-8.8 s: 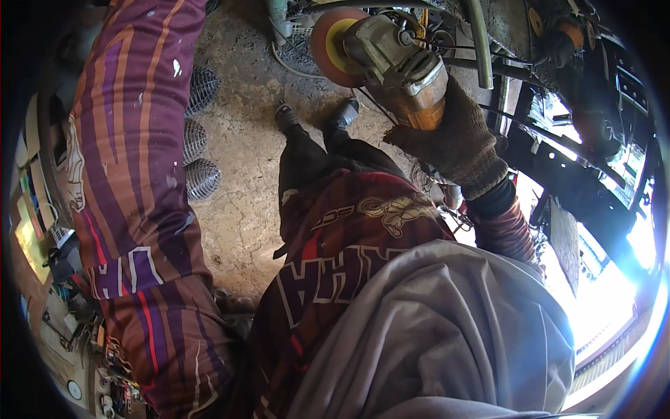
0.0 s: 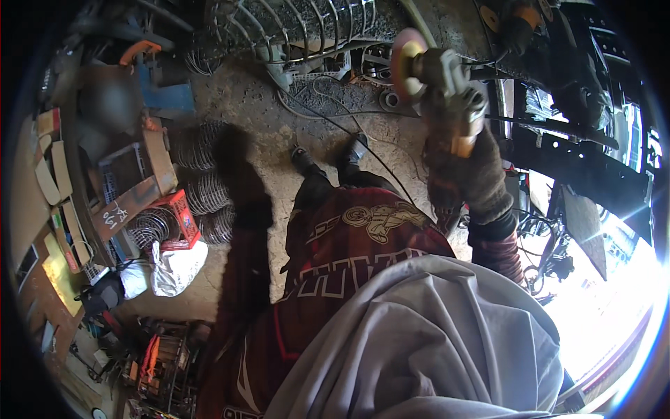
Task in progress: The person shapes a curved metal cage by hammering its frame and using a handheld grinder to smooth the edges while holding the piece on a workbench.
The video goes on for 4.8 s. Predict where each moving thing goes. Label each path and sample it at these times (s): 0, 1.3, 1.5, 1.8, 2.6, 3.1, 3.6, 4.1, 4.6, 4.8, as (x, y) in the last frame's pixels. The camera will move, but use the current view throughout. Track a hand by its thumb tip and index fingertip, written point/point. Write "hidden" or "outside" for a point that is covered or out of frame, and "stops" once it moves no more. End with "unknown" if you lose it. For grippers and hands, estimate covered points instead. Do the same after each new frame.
large orange grinder with red disc: (455, 105) (503, 46) (496, 40) (502, 57) (486, 41) (493, 34) (507, 78) stops
curved metal rod cage: (293, 21) (293, 21) (293, 21) (293, 21) (293, 21) (290, 15) (244, 32) (264, 86) (362, 134) (376, 131)
steel hammer: (415, 16) (415, 16) (415, 16) (415, 16) (415, 16) (415, 16) (417, 11) (457, 88) (505, 159) (499, 151)
left hand: (237, 137)/(232, 119) (484, 134)/(469, 115) (491, 127)/(470, 106) (496, 121)/(473, 104) (395, 45)/(386, 11) (358, 36)/outside (158, 3)/(138, 1) (149, 91)/(136, 70) (284, 115)/(235, 77) (297, 117)/(276, 76)
right hand: (432, 153)/(444, 113) (476, 33)/(473, 17) (462, 28)/(465, 19) (457, 34)/(452, 21) (448, 38)/(466, 15) (467, 45)/(498, 31) (412, 28)/(432, 17) (441, 102)/(431, 88) (482, 187)/(476, 152) (474, 175)/(470, 147)

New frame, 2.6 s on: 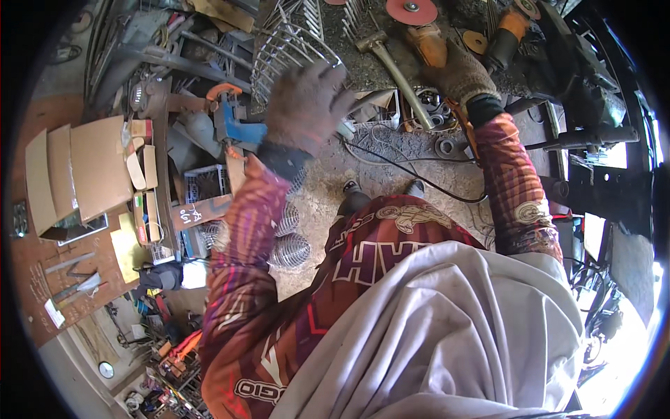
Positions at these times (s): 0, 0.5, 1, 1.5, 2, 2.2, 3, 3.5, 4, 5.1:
large orange grinder with red disc: (440, 63) (441, 58) (459, 86) stops
curved metal rod cage: (291, 58) (269, 88) (236, 108) (273, 141) (334, 185) (352, 183) (316, 187) (280, 162) stops
steel hammer: (394, 73) (394, 73) (394, 57) (414, 114) (440, 163) (444, 158) (419, 130) (367, 192) (370, 216) (360, 213)
left hand: (350, 95)/(339, 71) (333, 93)/(321, 66) (206, 87)/(195, 83) (208, 136)/(202, 123) (289, 154)/(255, 131) (303, 156)/(274, 130) (275, 147)/(307, 127) (286, 156)/(290, 141) (294, 157)/(297, 142) (275, 146)/(281, 130)
right hand: (423, 72)/(442, 44) (433, 73)/(457, 48) (391, 74)/(409, 58) (392, 130)/(399, 121) (412, 193)/(413, 165) (413, 186)/(418, 163) (395, 147)/(399, 132) (353, 206)/(379, 178) (340, 223)/(365, 185) (327, 235)/(354, 179)

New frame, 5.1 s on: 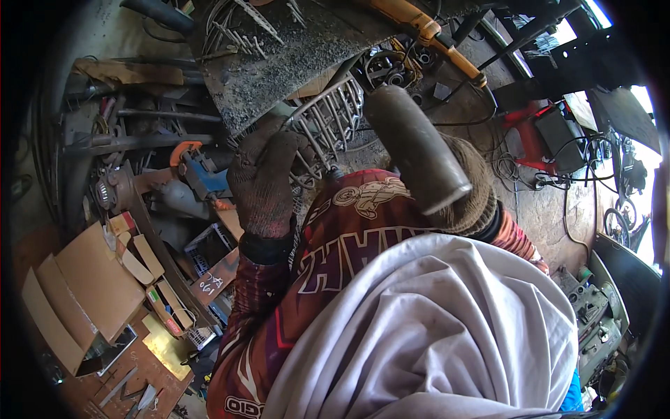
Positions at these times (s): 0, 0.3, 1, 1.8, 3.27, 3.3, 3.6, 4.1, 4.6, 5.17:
curved metal rod cage: (322, 126) (322, 130) (326, 115) (308, 125) (361, 104) (361, 102) (337, 104) (278, 80) (275, 86) (310, 91)
steel hammer: (422, 162) (406, 142) (408, 169) (416, 110) (437, 100) (438, 98) (465, 71) (421, 120) (407, 122) (473, 68)
left hand: (288, 139)/(286, 122) (262, 145)/(264, 128) (311, 142)/(305, 121) (265, 141)/(257, 119) (365, 209)/(382, 197) (364, 213)/(383, 202) (224, 122)/(264, 112) (243, 112)/(242, 93) (229, 106)/(227, 86) (257, 107)/(273, 97)
right hand: (405, 199)/(398, 131) (408, 176)/(403, 138) (393, 203)/(389, 137) (407, 146)/(406, 113) (427, 89)/(413, 92) (423, 90)/(411, 93) (434, 78)/(430, 58) (419, 154)/(404, 122) (389, 153)/(391, 123) (457, 79)/(448, 58)

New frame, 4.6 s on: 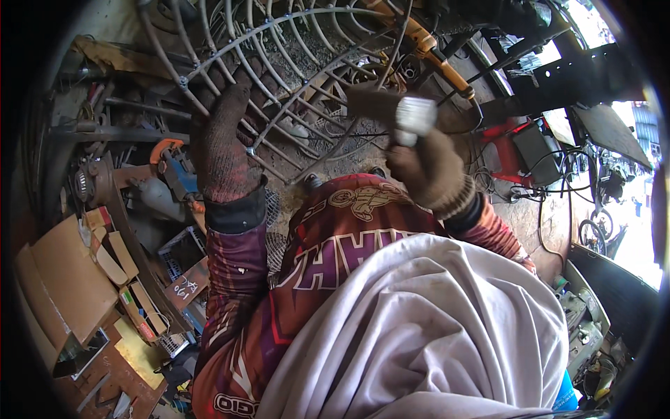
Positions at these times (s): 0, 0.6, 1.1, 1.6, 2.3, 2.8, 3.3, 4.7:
curved metal rod cage: (283, 79) (312, 89) (358, 101) (350, 110) (355, 111) (363, 114) (340, 102) (296, 109)
steel hammer: (403, 124) (465, 79) (454, 58) (434, 66) (432, 90) (437, 96) (423, 118) (398, 132)
left hand: (236, 92)/(235, 73) (261, 99)/(275, 92) (293, 118)/(340, 124) (294, 134)/(298, 113) (305, 109)/(309, 96) (319, 108)/(323, 95) (297, 110)/(303, 97) (237, 123)/(246, 107)
right hand: (386, 151)/(387, 125) (451, 87)/(443, 69) (440, 61)/(433, 42) (428, 61)/(408, 70) (424, 85)/(409, 98) (431, 95)/(416, 103) (413, 131)/(411, 136) (394, 147)/(391, 136)

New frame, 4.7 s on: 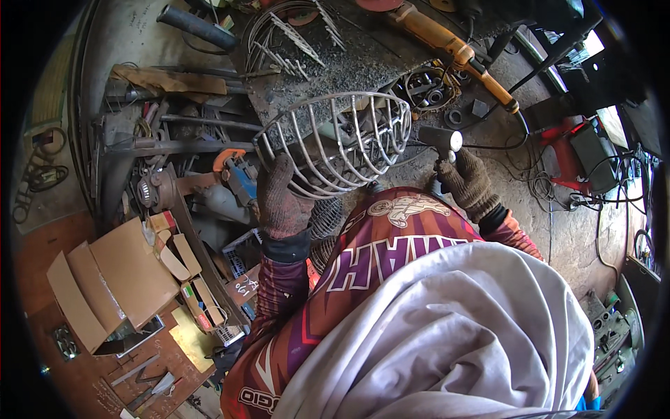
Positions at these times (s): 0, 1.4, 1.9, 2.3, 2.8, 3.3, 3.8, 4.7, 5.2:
curved metal rod cage: (337, 141) (361, 139) (362, 135) (369, 134) (398, 141) (402, 139) (393, 132) (383, 138) (375, 139)
steel hammer: (444, 150) (448, 150) (458, 132) (450, 155) (437, 150) (449, 149) (475, 152) (474, 151) (460, 152)
left hand: (283, 159)/(291, 142) (380, 159)/(373, 158) (338, 155)/(334, 155) (338, 162)/(333, 153) (386, 145)/(382, 146) (381, 143)/(377, 133) (349, 143)/(349, 136) (363, 151)/(365, 148) (333, 155)/(326, 145)
right hand: (440, 167)/(438, 154) (443, 172)/(446, 138) (450, 159)/(460, 141) (444, 176)/(451, 152) (440, 176)/(444, 149) (448, 173)/(453, 148) (464, 175)/(469, 156) (464, 173)/(470, 135) (456, 177)/(460, 152)

